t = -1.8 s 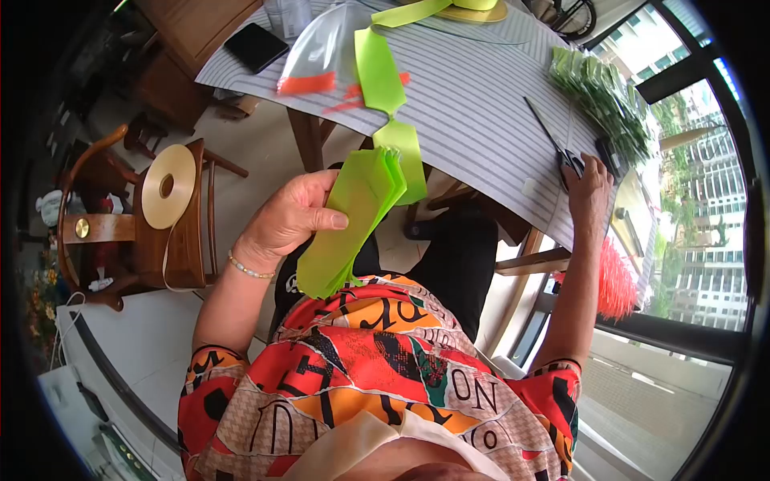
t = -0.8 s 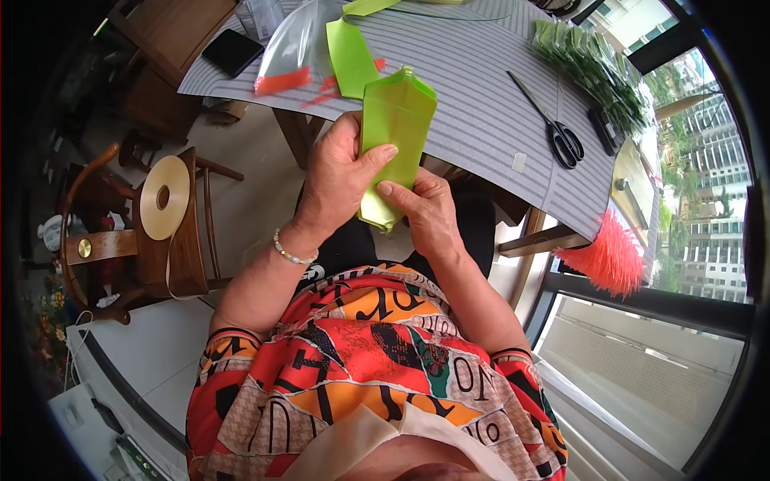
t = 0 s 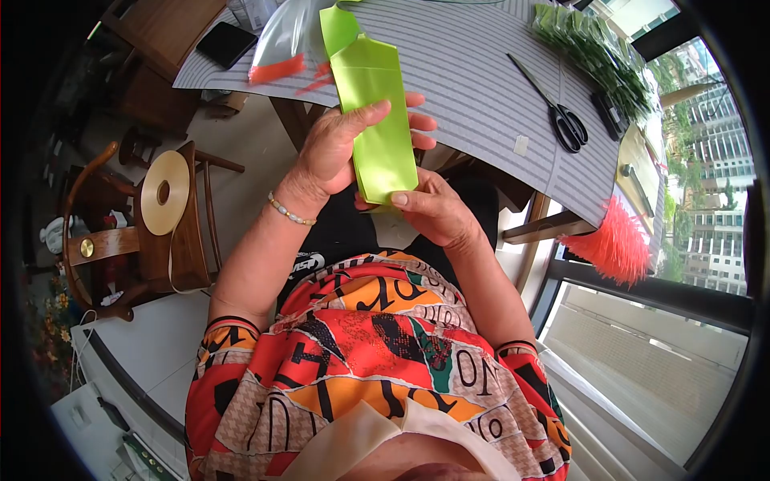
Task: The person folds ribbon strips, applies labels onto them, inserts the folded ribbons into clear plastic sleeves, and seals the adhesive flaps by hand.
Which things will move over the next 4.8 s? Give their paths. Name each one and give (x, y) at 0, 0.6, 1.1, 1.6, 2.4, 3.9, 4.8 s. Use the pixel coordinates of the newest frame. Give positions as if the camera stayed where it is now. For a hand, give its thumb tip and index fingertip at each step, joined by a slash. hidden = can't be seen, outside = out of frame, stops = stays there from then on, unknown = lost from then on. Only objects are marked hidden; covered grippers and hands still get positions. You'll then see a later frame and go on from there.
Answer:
folded green ribbon bundle: (377, 120) (377, 121) (344, 127) (347, 130) (351, 131) (364, 112) (241, 133)
long notched green ribbon strip: (338, 26) (338, 26) (338, 26) (338, 26) (338, 26) (338, 26) (310, 32)
left hand: (385, 99)/(417, 101) (387, 114)/(397, 116) (330, 84)/(365, 95) (333, 89)/(373, 99) (333, 89)/(374, 92) (367, 93)/(392, 66) (234, 123)/(264, 95)
right hand: (397, 196)/(369, 181) (392, 192)/(376, 185) (416, 181)/(397, 164) (386, 200)/(379, 185) (386, 167)/(394, 163) (387, 175)/(381, 172) (311, 46)/(311, 46)

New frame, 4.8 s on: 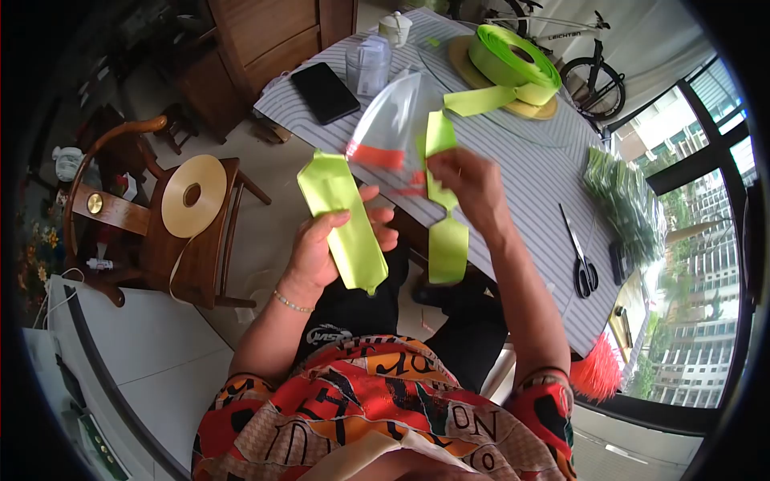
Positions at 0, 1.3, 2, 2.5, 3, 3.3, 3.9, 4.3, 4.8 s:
folded green ribbon bundle: (344, 221) (335, 218) (341, 224) (346, 228) (349, 228) (350, 230) (351, 230) (357, 233) (406, 269)
white barcode label: hidden hidden hidden hidden hidden hidden (371, 50) (404, 78) (412, 282)
long notched green ribbon strip: (442, 156) (455, 176) stops
left hand: (344, 212)/(374, 191) (336, 212)/(365, 198) (344, 219)/(373, 206) (349, 224)/(377, 211) (354, 225)/(380, 213) (353, 227)/(381, 215) (355, 227)/(382, 216) (360, 223)/(390, 220) (413, 246)/(436, 258)
right hand: (434, 168)/(431, 164) (378, 50)/(381, 47) (384, 34)/(388, 31) (377, 51)/(386, 48) (374, 52)/(372, 41) (362, 56)/(360, 43) (368, 39)/(368, 34) (440, 52)/(435, 51) (433, 258)/(428, 252)

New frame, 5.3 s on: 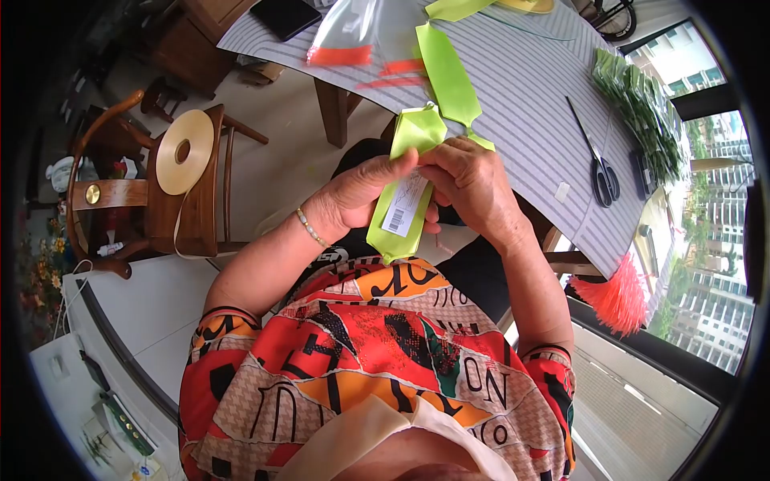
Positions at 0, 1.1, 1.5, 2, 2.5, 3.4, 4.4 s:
folded green ribbon bundle: (405, 184) (427, 201) (437, 207) (441, 205) (434, 219) (405, 232) (442, 205)
white barcode label: (405, 203) (419, 212) (427, 215) (425, 212) (426, 223) (405, 231) (447, 208)
left hand: (407, 149)/(443, 177) (431, 208)/(463, 205) (444, 211)/(464, 207) (428, 212)/(436, 201) (431, 228)/(452, 212) (418, 232)/(420, 215) (410, 183)/(395, 189)
right hand: (425, 173)/(424, 164) (438, 187)/(457, 147) (448, 192)/(467, 155) (459, 194)/(467, 162) (509, 195)/(501, 164) (459, 241)/(454, 227) (489, 247)/(474, 224)

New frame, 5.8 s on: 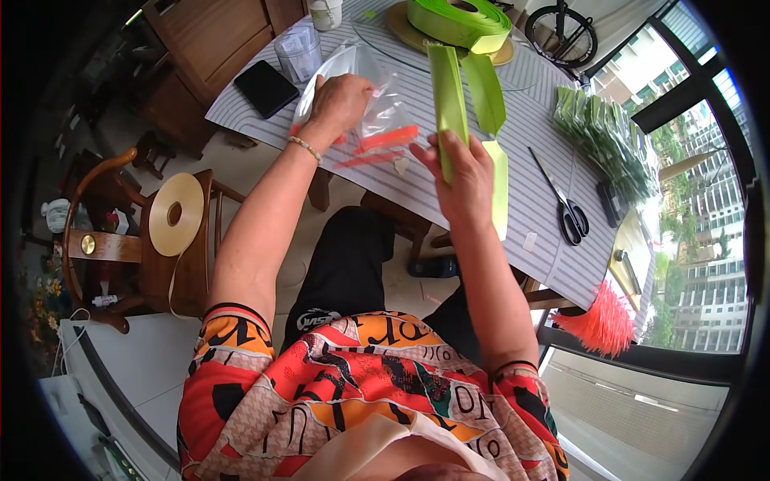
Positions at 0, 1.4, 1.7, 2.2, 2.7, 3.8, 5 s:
folded green ribbon bundle: (450, 111) (509, 161) (517, 159) (536, 174) (510, 246) (479, 200) (462, 219)
white barcode label: hidden hidden hidden hidden (510, 246) (476, 201) (462, 212)
clear plastic sleeve: (380, 111) (457, 151) (464, 150) (475, 208) (491, 224) (465, 210) (462, 221)
thin red adhesive backing strip: (387, 137) (467, 195) (471, 206) (478, 227) hidden (471, 244) hidden
left hand: (369, 91)/(369, 92) (454, 174)/(454, 168) (462, 176)/(464, 173) (477, 185)/(475, 183) (492, 196)/(486, 195) (464, 152)/(488, 160) (478, 226)/(495, 231)
right hand: (452, 132)/(440, 132) (502, 181)/(496, 178) (512, 179)/(504, 176) (527, 202)/(517, 194) (519, 288)/(519, 270) (487, 248)/(490, 228) (475, 268)/(479, 240)

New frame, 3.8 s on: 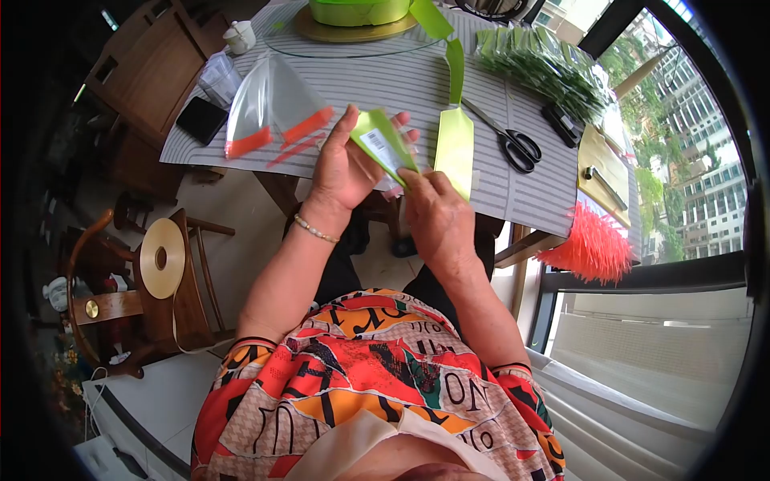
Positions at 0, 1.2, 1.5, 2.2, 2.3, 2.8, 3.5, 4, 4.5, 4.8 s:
folded green ribbon bundle: (386, 149) (384, 174) (375, 198) (377, 197) (378, 198) (373, 194) (371, 192) (375, 121) (374, 110) (379, 117)
white barcode label: (384, 150) (381, 167) (376, 195) (378, 193) (380, 195) (372, 189) (369, 188) (375, 121) (373, 108) (377, 116)
clear plastic sleeve: (375, 162) (384, 176) (375, 198) (377, 195) (378, 195) (369, 186) (368, 187) (375, 121) (373, 112) (380, 123)
left hand: (354, 109)/(387, 110) (396, 174)/(422, 176) (362, 165)/(394, 169) (382, 195)/(399, 190) (378, 192)/(394, 187) (383, 202)/(397, 197) (379, 199)/(393, 195) (369, 121)/(391, 128) (350, 99)/(349, 109) (380, 103)/(361, 101)
right hand: (413, 193)/(408, 171) (416, 219)/(409, 190) (412, 246)/(400, 212) (406, 245)/(402, 220) (406, 246)/(402, 220) (402, 243)/(397, 221) (396, 242)/(392, 221) (394, 150)/(398, 142) (392, 142)/(391, 134) (389, 153)/(389, 129)

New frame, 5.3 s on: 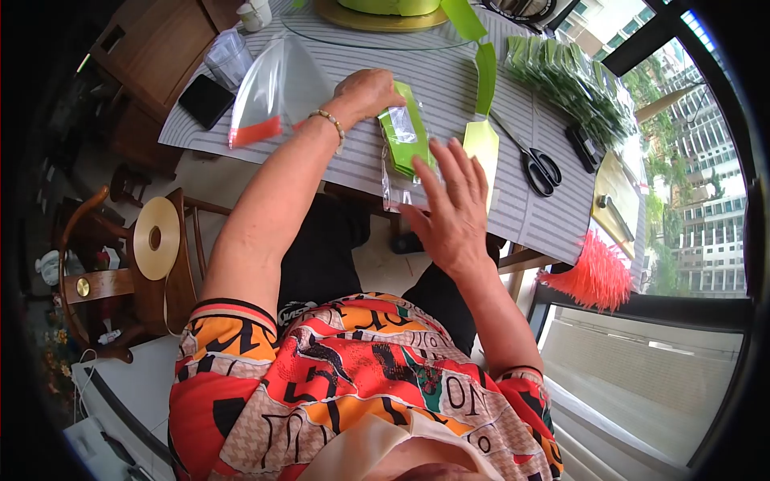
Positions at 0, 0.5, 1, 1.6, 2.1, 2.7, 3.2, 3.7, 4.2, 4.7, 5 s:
folded green ribbon bundle: (405, 130) (404, 131) (394, 119) (392, 109) (391, 104) (399, 86) (399, 87) (399, 88) (398, 85) (406, 83) (407, 85)
white barcode label: (403, 124) (403, 125) (394, 108) (392, 107) (392, 89) (393, 70) (392, 71) (392, 71) (392, 70) (404, 69) (403, 70)
clear plastic sleeve: (407, 147) (409, 149) (394, 129) (395, 117) (396, 125) (405, 104) (403, 105) (404, 104) (402, 98) (406, 89) (406, 90)
thin red adhesive backing strip: (407, 207) hidden hidden hidden (406, 177) (410, 160) (408, 158) (407, 157) (513, 201) (590, 244) (620, 248)
left hand: (402, 104)/(385, 97) (403, 104)/(384, 98) (393, 69)/(379, 66) (411, 91)/(398, 62) (425, 117)/(415, 88) (441, 121)/(420, 79) unknown
right hand: (408, 215)/(418, 171) (424, 221)/(428, 216) (375, 209)/(406, 130) (363, 205)/(380, 138) (443, 193)/(446, 167) (422, 167)/(412, 156) (419, 167)/(409, 161) (418, 163)/(413, 157) (417, 158)/(419, 152) (589, 252)/(591, 247) (616, 247)/(621, 244)

